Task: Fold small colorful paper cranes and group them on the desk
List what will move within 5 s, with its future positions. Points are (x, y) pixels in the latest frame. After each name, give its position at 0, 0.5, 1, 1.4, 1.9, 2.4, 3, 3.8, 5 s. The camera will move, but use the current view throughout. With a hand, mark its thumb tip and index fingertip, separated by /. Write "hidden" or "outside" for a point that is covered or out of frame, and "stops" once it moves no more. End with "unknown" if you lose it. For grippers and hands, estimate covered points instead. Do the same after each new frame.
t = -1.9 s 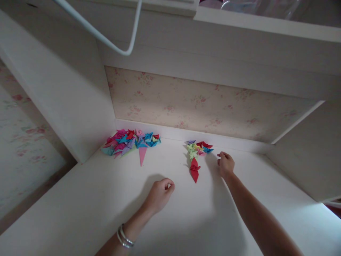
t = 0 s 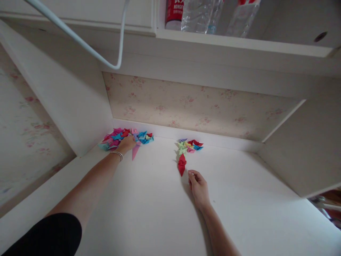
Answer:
blue paper crane: (143, 139) (144, 141) (163, 148) (184, 150) (193, 155) (192, 155) stops
left hand: (135, 142)/(135, 142) (142, 143)/(142, 143) (163, 146)/(161, 146) (183, 149)/(183, 149) (193, 153)/(192, 154) (190, 154)/(190, 156) unknown
right hand: (189, 172)/(187, 172) (189, 172)/(187, 173) (189, 172)/(186, 173) (189, 173)/(185, 173) (189, 174)/(185, 174) (189, 173)/(184, 174) (188, 174)/(184, 174) (188, 174)/(184, 174) (160, 165)/(159, 165)

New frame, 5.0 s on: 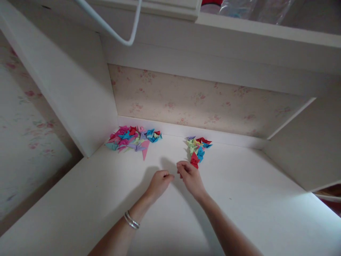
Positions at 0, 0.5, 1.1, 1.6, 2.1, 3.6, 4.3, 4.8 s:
lavender paper crane: (138, 146) (137, 146) (174, 160) (180, 176) (178, 173) (179, 173) (181, 177) (205, 166)
left hand: (173, 177)/(167, 182) (168, 175)/(173, 176) (177, 179)/(175, 184) (182, 182)/(180, 188) (182, 178)/(179, 185) (182, 179)/(181, 182) (183, 182)/(183, 184) (179, 181)/(178, 181)
right hand: (179, 165)/(176, 166) (137, 154)/(133, 151) (178, 161)/(176, 160) (186, 177)/(185, 173) (184, 177)/(182, 173) (186, 175)/(181, 180) (185, 176)/(181, 177) (210, 167)/(206, 168)

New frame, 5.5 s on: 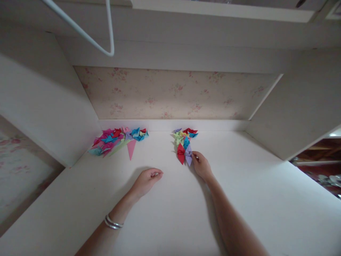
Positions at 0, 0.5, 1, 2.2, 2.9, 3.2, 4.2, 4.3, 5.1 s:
pink folded paper triangle: (131, 147) (131, 147) (131, 147) (131, 147) (132, 145) (135, 146) (148, 157) (157, 159) (159, 166)
left hand: (163, 174)/(163, 174) (163, 174)/(164, 174) (163, 174)/(164, 174) (163, 174)/(164, 174) (135, 154)/(132, 153) (130, 156)/(132, 153) (152, 164)/(153, 164) (159, 167)/(160, 167) (156, 167)/(156, 172)
right hand: (193, 155)/(190, 153) (194, 155)/(191, 152) (194, 154)/(190, 152) (202, 152)/(200, 150) (205, 151)/(202, 150) (205, 151)/(201, 150) (190, 159)/(186, 159) (182, 163)/(179, 162) (170, 168)/(166, 174)

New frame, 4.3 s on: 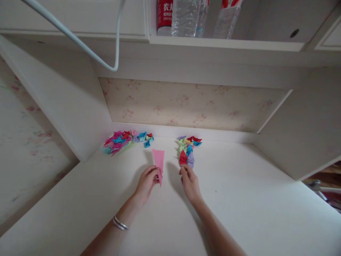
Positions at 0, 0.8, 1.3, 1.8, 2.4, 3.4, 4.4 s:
pink folded paper triangle: (159, 162) (160, 169) (163, 169) (164, 169) (175, 170) (184, 179) (184, 180)
left hand: (160, 169)/(161, 170) (157, 169)/(158, 174) (158, 169)/(159, 172) (157, 169)/(158, 175) (158, 170)/(161, 173) (160, 173)/(162, 177) (160, 174)/(162, 178)
right hand: (182, 168)/(179, 167) (170, 172)/(167, 177) (174, 171)/(173, 178) (175, 169)/(177, 169) (188, 166)/(190, 169) (196, 177)/(195, 176) (194, 173)/(192, 172)

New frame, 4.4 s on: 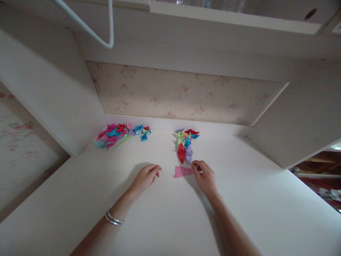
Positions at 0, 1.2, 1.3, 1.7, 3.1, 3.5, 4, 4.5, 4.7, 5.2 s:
small blue paper crane: (144, 137) (148, 138) (151, 141) (175, 165) (175, 168) (174, 168) (174, 167) (174, 169) (175, 169) (180, 170)
left hand: (159, 167)/(161, 171) (144, 140)/(144, 139) (147, 143)/(146, 141) (169, 163)/(166, 160) (169, 164)/(167, 166) (168, 164)/(167, 162) (169, 164)/(168, 164) (169, 164)/(169, 163) (169, 164)/(169, 165) (174, 170)/(173, 172)
right hand: (194, 166)/(191, 165) (178, 179)/(174, 180) (177, 177)/(174, 179) (184, 165)/(180, 169) (181, 167)/(181, 173) (181, 167)/(181, 173) (182, 167)/(180, 171) (181, 166)/(181, 174) (182, 166)/(182, 173) (187, 164)/(184, 168)

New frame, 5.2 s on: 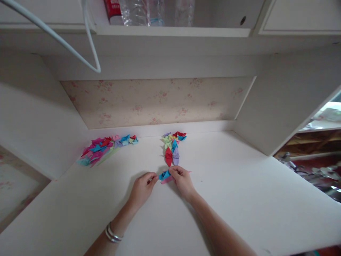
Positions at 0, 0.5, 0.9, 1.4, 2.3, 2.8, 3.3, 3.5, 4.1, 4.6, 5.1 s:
small blue paper crane: (165, 176) (174, 143) (184, 140) stops
pale aqua paper crane: hidden hidden hidden hidden (134, 142) (134, 142) (134, 142) (133, 142) (140, 143) (145, 178) (145, 182)
left hand: (158, 177)/(158, 179) (169, 142)/(169, 143) (180, 138)/(180, 140) (183, 138)/(180, 140) (143, 177)/(134, 186) (136, 177)/(128, 188) (137, 176)/(128, 187) (138, 175)/(130, 186) (136, 174)/(128, 185) (135, 176)/(138, 184) (139, 180)/(140, 186)
right hand: (169, 168)/(169, 172) (164, 175)/(162, 181) (161, 183)/(158, 187) (160, 187)/(159, 192) (157, 185)/(156, 191) (149, 181)/(148, 188) (131, 149)/(131, 144) (130, 143)/(135, 141) (141, 147)/(141, 146) (150, 181)/(147, 181) (150, 179)/(148, 180)

